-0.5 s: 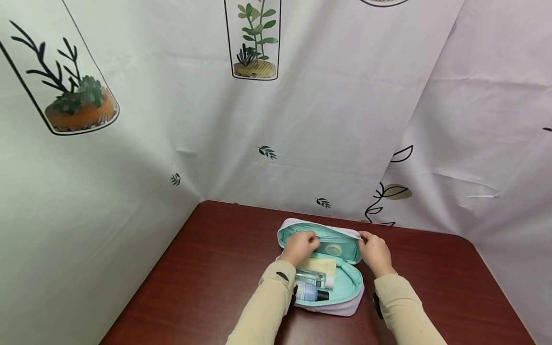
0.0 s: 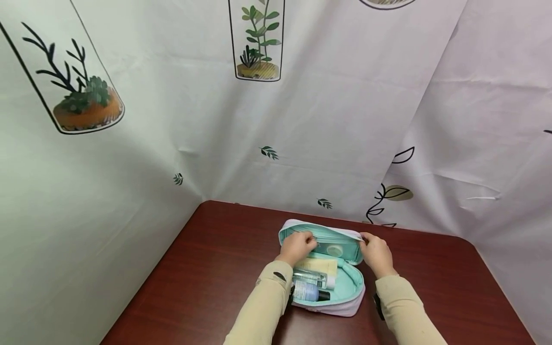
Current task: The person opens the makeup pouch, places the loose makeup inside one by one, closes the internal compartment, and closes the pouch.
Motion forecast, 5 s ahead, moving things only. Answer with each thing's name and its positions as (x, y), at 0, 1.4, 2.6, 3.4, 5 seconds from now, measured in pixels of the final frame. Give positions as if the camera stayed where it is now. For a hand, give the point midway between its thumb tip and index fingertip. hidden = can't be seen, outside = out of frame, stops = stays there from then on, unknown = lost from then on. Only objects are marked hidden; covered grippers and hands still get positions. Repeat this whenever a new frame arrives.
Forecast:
lilac makeup pouch with mint handle: (322, 268) (322, 269) (320, 268) (325, 255) (329, 262)
left hand: (306, 246) (288, 243) (279, 240) (280, 229) (322, 264)
right hand: (360, 241) (360, 241) (357, 250) (360, 236) (365, 253)

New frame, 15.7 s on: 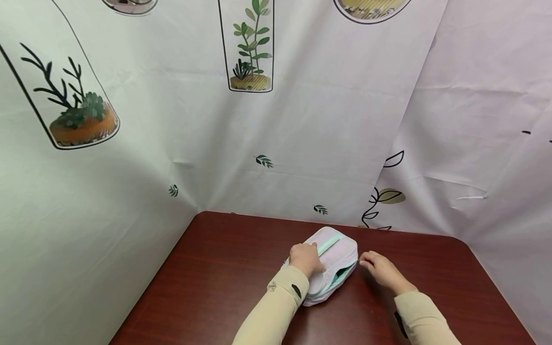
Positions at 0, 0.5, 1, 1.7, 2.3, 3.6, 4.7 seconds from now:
left hand: (319, 260) (319, 260) (319, 259) (318, 260) (318, 260) (316, 262) (312, 275)
right hand: (359, 267) (357, 266) (356, 266) (354, 270) (352, 274) (345, 272) (348, 263)

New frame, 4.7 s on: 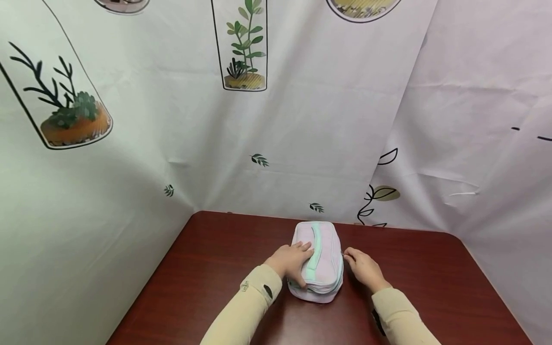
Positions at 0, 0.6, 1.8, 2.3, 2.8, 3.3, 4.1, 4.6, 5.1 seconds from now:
left hand: (308, 273) (309, 270) (314, 266) (325, 270) (311, 262) (318, 266) stops
right hand: (343, 261) (343, 262) (349, 267) (351, 269) (350, 266) stops

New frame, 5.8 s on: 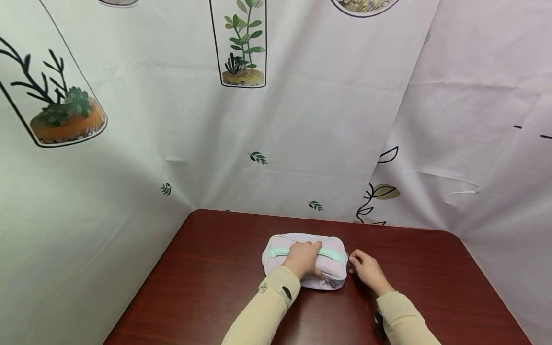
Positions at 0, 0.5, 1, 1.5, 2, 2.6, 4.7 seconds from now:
left hand: (318, 266) (318, 265) (318, 264) (318, 263) (318, 259) (317, 254) unknown
right hand: (349, 263) (349, 264) (349, 264) (349, 266) (350, 270) (344, 273) (335, 238)

